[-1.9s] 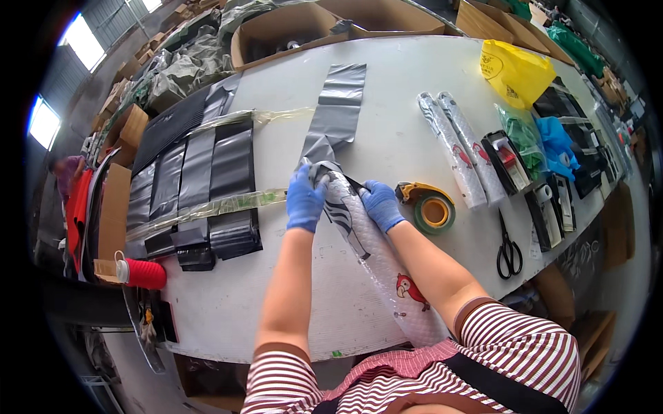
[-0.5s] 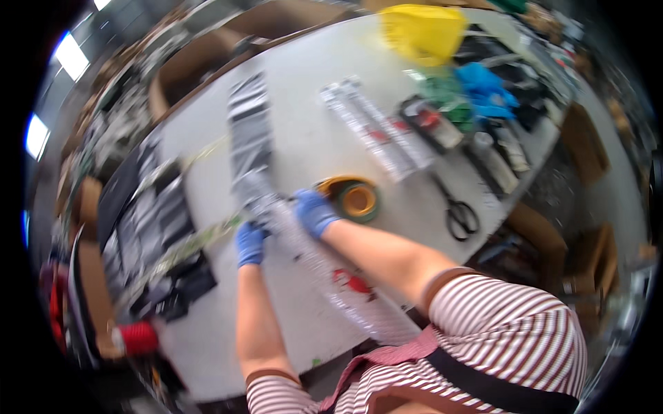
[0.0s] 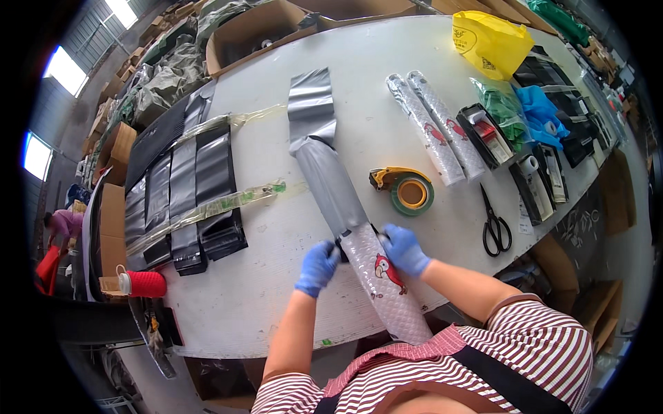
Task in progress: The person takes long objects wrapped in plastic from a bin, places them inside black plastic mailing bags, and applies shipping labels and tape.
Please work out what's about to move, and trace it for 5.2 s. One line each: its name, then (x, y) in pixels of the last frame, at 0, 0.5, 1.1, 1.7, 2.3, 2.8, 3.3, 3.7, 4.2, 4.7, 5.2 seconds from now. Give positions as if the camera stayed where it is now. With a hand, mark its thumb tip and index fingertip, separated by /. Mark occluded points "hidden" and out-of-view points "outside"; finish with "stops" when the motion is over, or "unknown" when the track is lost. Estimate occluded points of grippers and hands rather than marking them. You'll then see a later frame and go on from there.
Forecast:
gray plastic mailing bag: (319, 160) (345, 187) (351, 176) (329, 174) (306, 176) (304, 181) (309, 162) (312, 161) (306, 180) (333, 179) (348, 172)
small red and white card: hidden hidden hidden hidden hidden (478, 156) hidden hidden hidden (517, 152) (386, 273)
small green packet: hidden hidden hidden hidden hidden hidden hidden hidden (493, 127) (514, 166) (389, 288)
left hand: (338, 249)/(334, 249) (369, 293)/(368, 289) (364, 278)/(365, 278) (340, 281)/(338, 278) (326, 285)/(324, 284) (325, 291)/(323, 289) (328, 269)/(325, 270) (324, 265)/(321, 267) (328, 288)/(326, 289) (350, 283)/(341, 281) (373, 265)/(371, 258)
right hand: (380, 234)/(382, 231) (398, 278)/(389, 273) (392, 267)/(390, 264) (514, 213)/(511, 211) (515, 150)/(512, 150) (487, 154)/(484, 154) (477, 149)/(477, 150) (496, 133)/(495, 135) (494, 130)/(495, 130) (520, 157)/(514, 152) (391, 272)/(386, 272)

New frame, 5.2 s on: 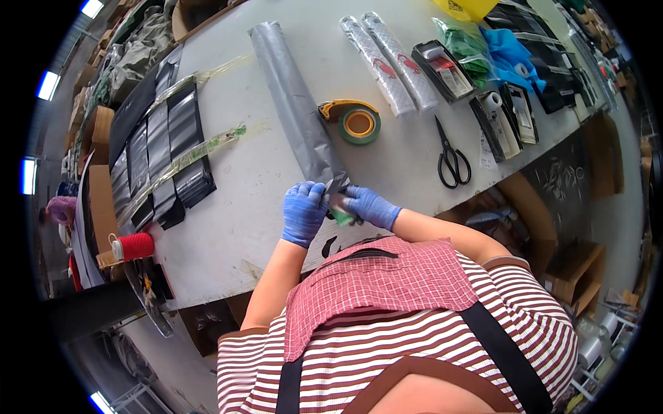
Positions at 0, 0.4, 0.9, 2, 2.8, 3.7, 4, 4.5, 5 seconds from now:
gray plastic mailing bag: (295, 109) (290, 106) (290, 107) (297, 109) (296, 110) (288, 112) (293, 103) (280, 106) (280, 125)
white shipping label: hidden hidden hidden hidden hidden hidden hidden (504, 126) (485, 126)
left hand: (325, 195)/(321, 187) (323, 193)/(320, 189) (323, 193)/(319, 189) (314, 195)/(318, 197) (311, 178)/(314, 172) (296, 181)/(299, 186) (285, 171)/(272, 162) (314, 178)/(281, 158) (326, 209)/(286, 188)
right hand: (343, 201)/(339, 202) (331, 184)/(328, 180) (330, 183)/(327, 182) (322, 211)/(319, 207) (414, 253)/(415, 254) (330, 163)/(335, 166) (333, 163)/(335, 168) (486, 142)/(483, 139) (490, 138)/(488, 135)

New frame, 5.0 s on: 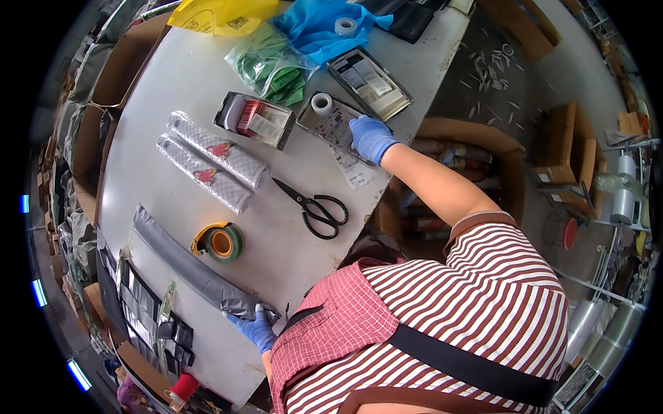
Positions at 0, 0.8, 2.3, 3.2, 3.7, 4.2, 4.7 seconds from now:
white shipping label: (342, 126) (346, 122) (247, 257) (269, 312) (292, 289) (278, 307) (267, 295)
left hand: (259, 306)/(223, 311) (230, 304)/(207, 300) (275, 270)/(273, 260) (265, 303)/(265, 296) (274, 307)/(277, 301) (281, 313)/(277, 303) (274, 308)/(269, 305)
right hand: (357, 134)/(355, 129) (356, 132)/(357, 129) (299, 260)/(299, 265) (272, 306)/(271, 300) (283, 314)/(284, 306) (287, 314)/(282, 310) (279, 305)/(277, 301)

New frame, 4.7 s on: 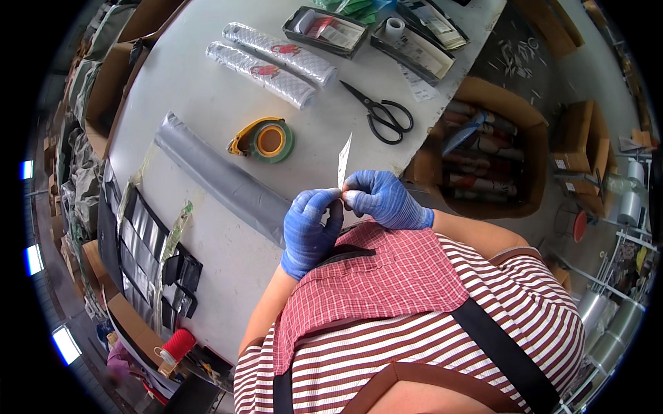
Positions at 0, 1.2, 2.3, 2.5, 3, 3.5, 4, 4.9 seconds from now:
gray plastic mailing bag: (230, 184) (230, 184) (217, 195) (222, 200) (222, 200) (222, 200) (222, 200) (214, 211)
white shipping label: (344, 168) (199, 175) (202, 189) (203, 189) (203, 189) (203, 189) (203, 189) (188, 199)
orange tape dispenser with green tape: (265, 139) (265, 139) (289, 138) (301, 161) (303, 216) (297, 234) (298, 229) (259, 263)
left hand: (337, 201)/(337, 191) (206, 201)/(203, 195) (245, 201)/(229, 188) (251, 200)/(263, 193) (299, 223)/(290, 208) (281, 238)/(281, 232) (247, 285)/(251, 283) (256, 281)/(235, 281)
right hand: (347, 195)/(341, 194) (447, 171)/(453, 171) (294, 139)/(288, 135) (301, 160)/(284, 136) (316, 220)/(302, 182) (306, 240)/(295, 203) (320, 239)/(294, 205) (280, 263)/(254, 241)

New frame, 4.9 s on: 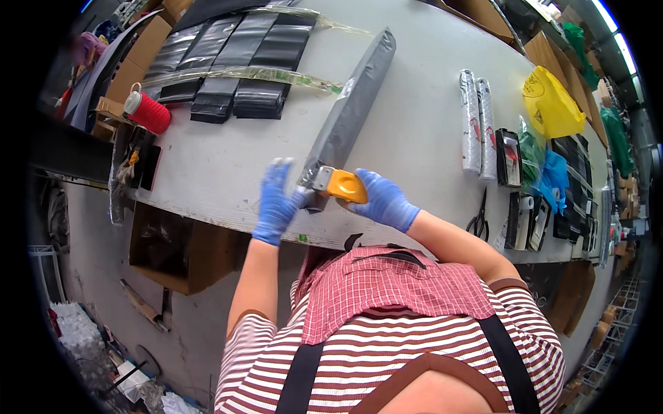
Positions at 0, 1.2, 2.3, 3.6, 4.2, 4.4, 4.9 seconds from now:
gray plastic mailing bag: (347, 119) (322, 108) (361, 118) hidden hidden hidden hidden
white shipping label: (347, 89) (333, 86) (351, 94) hidden hidden hidden hidden
orange tape dispenser with green tape: (342, 186) (360, 191) (421, 166) stops
left hand: (297, 187)/(287, 164) (304, 195)/(291, 160) (360, 147)/(362, 153) (438, 229)/(448, 221) (469, 229)/(479, 216) (469, 229)/(479, 217) (479, 228)/(483, 212)
right hand: (350, 206)/(356, 172) (371, 208)/(358, 180) (397, 195)/(388, 180) (441, 263)/(436, 265) (464, 258)/(460, 256) (465, 259)/(461, 256) (425, 298)/(422, 299)

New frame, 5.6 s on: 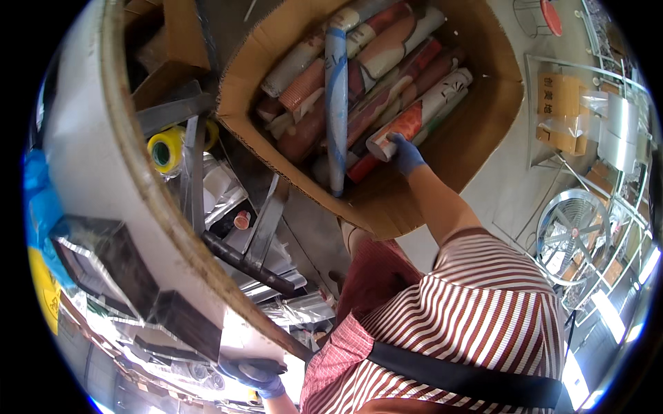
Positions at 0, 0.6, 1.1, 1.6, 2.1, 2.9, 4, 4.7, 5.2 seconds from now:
plastic-wrapped roll with parrot and zebra print: (420, 114) (350, 276) outside (255, 375) (245, 359) (248, 363) (258, 395) (293, 365) (305, 369)
gray plastic mailing bag: hidden hidden hidden outside (280, 408) (278, 408) outside (242, 402) outside
left hand: (243, 367)/(219, 354) (249, 361)/(221, 350) outside (289, 404)/(282, 400) (305, 393)/(301, 394) (301, 395)/(299, 393) outside (273, 375)/(268, 373) (277, 392)/(272, 393)
right hand: (391, 135)/(387, 137) (403, 413)/(352, 389) outside (292, 385)/(263, 379) (284, 374)/(256, 372) (286, 377)/(256, 375) (280, 406)/(244, 400) (334, 380)/(300, 384) (328, 393)/(292, 383)

